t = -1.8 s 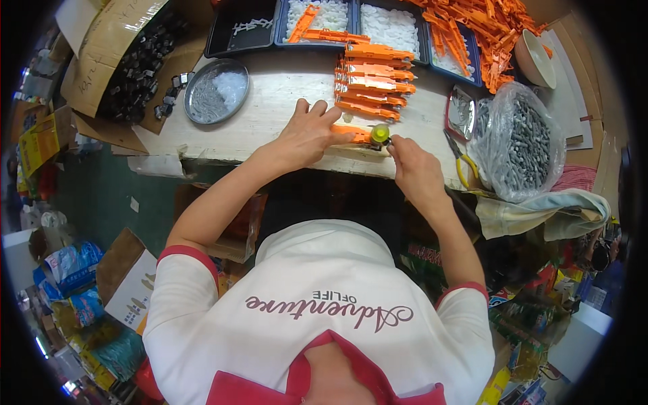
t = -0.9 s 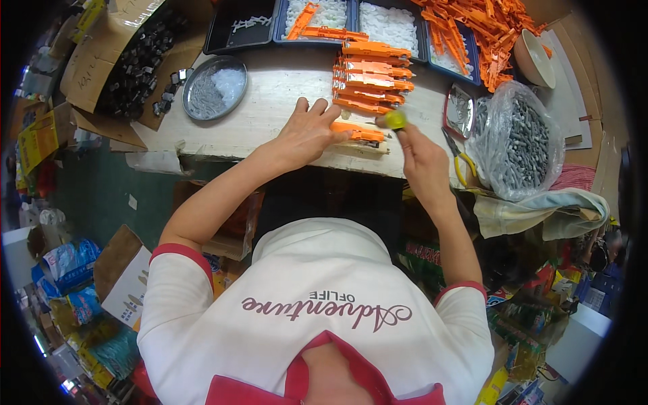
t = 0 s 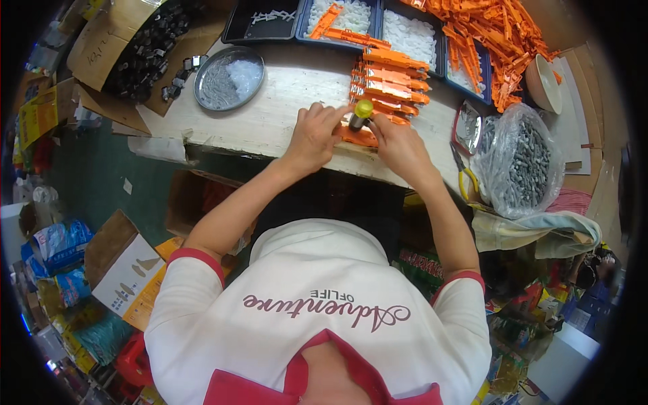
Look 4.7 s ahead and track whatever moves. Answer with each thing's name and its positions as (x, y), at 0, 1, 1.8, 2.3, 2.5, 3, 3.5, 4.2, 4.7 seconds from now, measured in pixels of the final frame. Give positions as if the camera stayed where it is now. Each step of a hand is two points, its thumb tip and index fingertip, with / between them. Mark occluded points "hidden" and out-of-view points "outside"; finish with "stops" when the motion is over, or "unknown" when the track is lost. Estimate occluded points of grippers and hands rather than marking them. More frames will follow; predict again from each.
yellow-faced mallet: (366, 118) (430, 125) (432, 153) stops
assembled orange plastic toy body: (352, 136) (365, 137) (403, 63) (398, 58) stops
orange plastic half shell: (356, 38) (356, 38) (356, 38) (352, 23) (364, 59) (368, 136) (371, 137) (354, 134) (362, 136)
small gray metal block: hidden hidden hidden hidden hidden (189, 98) (193, 101) (264, 112) (338, 131)
left hand: (336, 137)/(352, 111) (351, 146)/(360, 137) (393, 80)/(399, 75) (192, 85)/(186, 79) (185, 92)/(176, 80) (199, 102)/(191, 93) (205, 111)/(200, 105) (257, 110)/(259, 103) (335, 118)/(329, 117)
right hand: (374, 126)/(377, 126) (428, 135)/(427, 132) (412, 52)/(410, 47) (360, 28)/(352, 25) (371, 62)/(354, 55) (362, 151)/(350, 127) (355, 152)/(337, 126) (371, 148)/(368, 132) (374, 149)/(372, 136)

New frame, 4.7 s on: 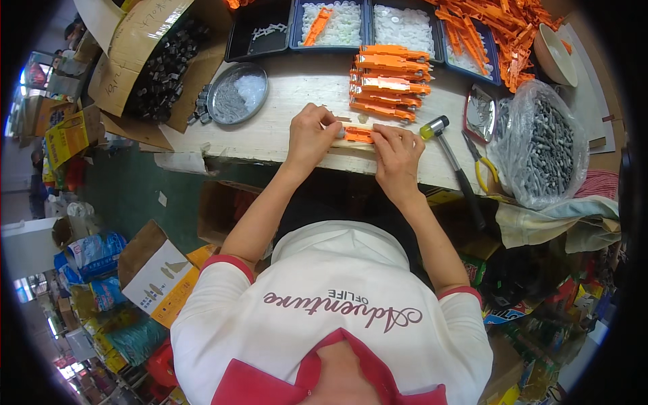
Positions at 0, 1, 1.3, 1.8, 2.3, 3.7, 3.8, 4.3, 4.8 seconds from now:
small white plastic gear: hidden hidden hidden hidden (334, 28) (353, 123) (352, 123) (353, 129) (353, 132)
left hand: (339, 121)/(333, 120) (336, 125)/(333, 123) (339, 49)/(331, 46) (341, 38)/(336, 33) (331, 29)/(330, 26) (348, 130)/(354, 118) (349, 130)/(355, 118) (341, 123)/(342, 120) (349, 130)/(349, 124)
right hand: (381, 147)/(376, 134) (387, 142)/(383, 130) (484, 115)/(483, 107) (476, 102)/(479, 99) (482, 109)/(483, 107) (360, 125)/(362, 122) (359, 125)/(361, 122) (366, 135)/(363, 131) (365, 132)/(361, 127)

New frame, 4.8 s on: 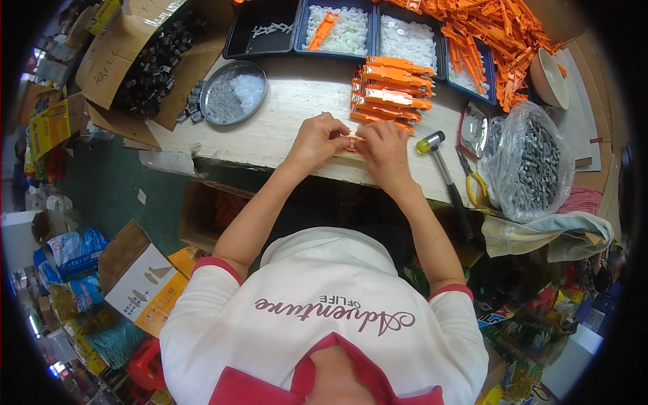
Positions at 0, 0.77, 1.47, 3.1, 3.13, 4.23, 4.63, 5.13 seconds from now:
small white plastic gear: hidden hidden (407, 61) (367, 142) (368, 143) (360, 145) hidden hidden
left hand: (347, 139)/(347, 133) (388, 48)/(390, 48) (405, 60)/(406, 60) (359, 143)/(361, 141) (360, 143)/(362, 141) (355, 151)/(355, 144) (413, 113)/(411, 106) (444, 77)/(448, 77)
right hand: (364, 143)/(361, 138) (471, 141)/(476, 138) (475, 136)/(473, 131) (375, 150)/(374, 143) (376, 150)/(376, 144) (382, 152)/(372, 142) (470, 133)/(469, 125) (466, 133)/(466, 131)

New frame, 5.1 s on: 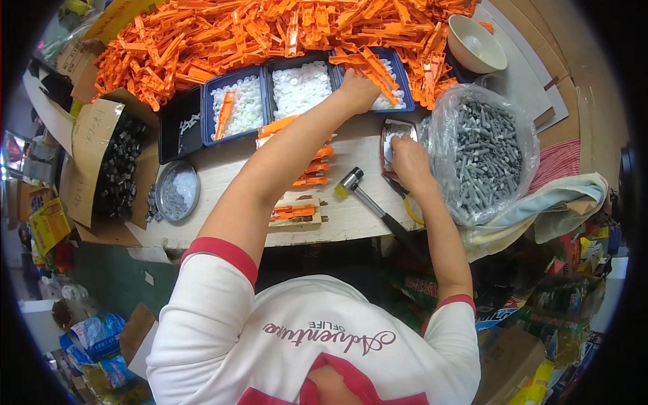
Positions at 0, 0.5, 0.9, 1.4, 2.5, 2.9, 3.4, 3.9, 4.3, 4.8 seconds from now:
small white plastic gear: hidden hidden (378, 84) (311, 187) (282, 213) (281, 215) (275, 218) (279, 225) hidden hidden
left hand: (359, 102)/(364, 99) (364, 103)/(368, 101) (377, 93)/(376, 87) (307, 188)/(310, 178) (277, 216)/(277, 208) (275, 218)/(276, 211) (271, 220)/(270, 212) (277, 228)/(277, 223) (261, 233)/(259, 234) (214, 265)/(209, 261)
right hand: (398, 150)/(398, 148) (387, 135)/(390, 130) (400, 140)/(397, 138) (382, 153)/(379, 149) (287, 206)/(283, 208) (288, 211)/(286, 207) (285, 222)/(282, 219) (287, 227)/(281, 224) (284, 231)/(278, 229) (299, 212)/(298, 210)

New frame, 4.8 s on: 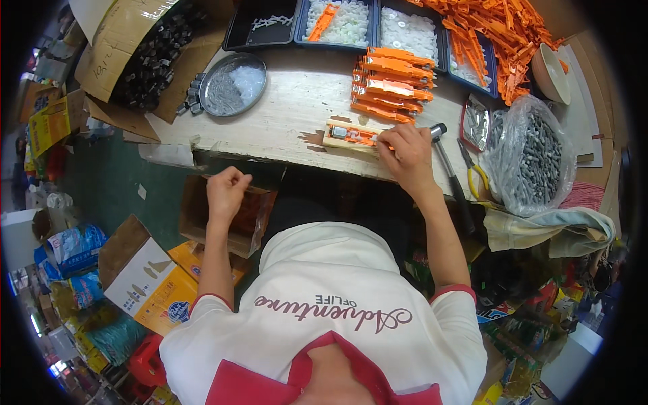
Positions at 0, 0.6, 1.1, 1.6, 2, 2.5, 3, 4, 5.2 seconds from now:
left hand: (247, 180)/(242, 174) (359, 143)/(359, 137) (359, 145)/(360, 140) (359, 143)/(358, 139) (361, 141)/(361, 134) (361, 146)/(362, 144) (362, 144)/(361, 142) (328, 73)/(328, 69) (285, 29)/(282, 24)
right hand: (382, 144)/(384, 141) (370, 141)/(373, 137) (369, 143)/(372, 138) (369, 143)/(369, 140) (424, 133)/(426, 131) (530, 151)/(531, 148) (530, 154)/(531, 152) (524, 177)/(531, 171) (526, 179)/(531, 174)

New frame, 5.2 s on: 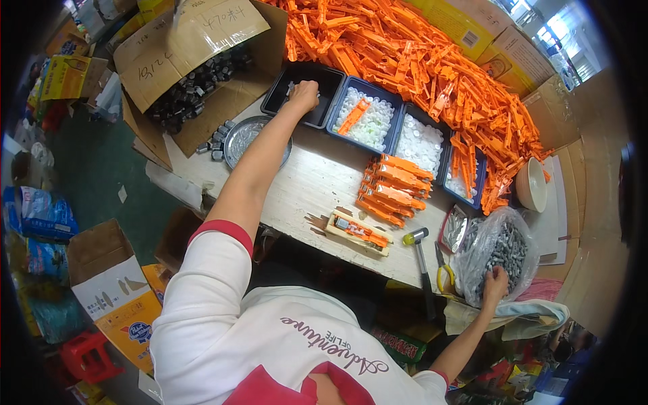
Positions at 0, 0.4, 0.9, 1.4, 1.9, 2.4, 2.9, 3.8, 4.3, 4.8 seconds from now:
gray plastic cylindrical part: hidden hidden hidden (481, 251) (391, 230) (374, 226) (372, 235) stops
small white plastic pin: hidden (309, 94) (252, 158) (261, 158) (315, 188) (354, 218) (361, 231) hidden hidden hidden
left hand: (315, 102)/(314, 96) (304, 91)/(307, 89) (248, 156)/(248, 151) (259, 160)/(259, 158) (306, 188)/(310, 183) (345, 223)/(349, 215) (355, 233)/(361, 230) (358, 233)/(361, 223) (358, 234)/(362, 223) (357, 233)/(358, 230)
right hand: (489, 275)/(495, 270) (484, 269)/(489, 265) (494, 256)/(500, 253) (477, 250)/(482, 244) (393, 236)/(401, 226) (373, 236)/(383, 230) (373, 244)/(379, 236) (388, 245)/(390, 237) (384, 242)/(386, 233) (383, 243)/(384, 235)

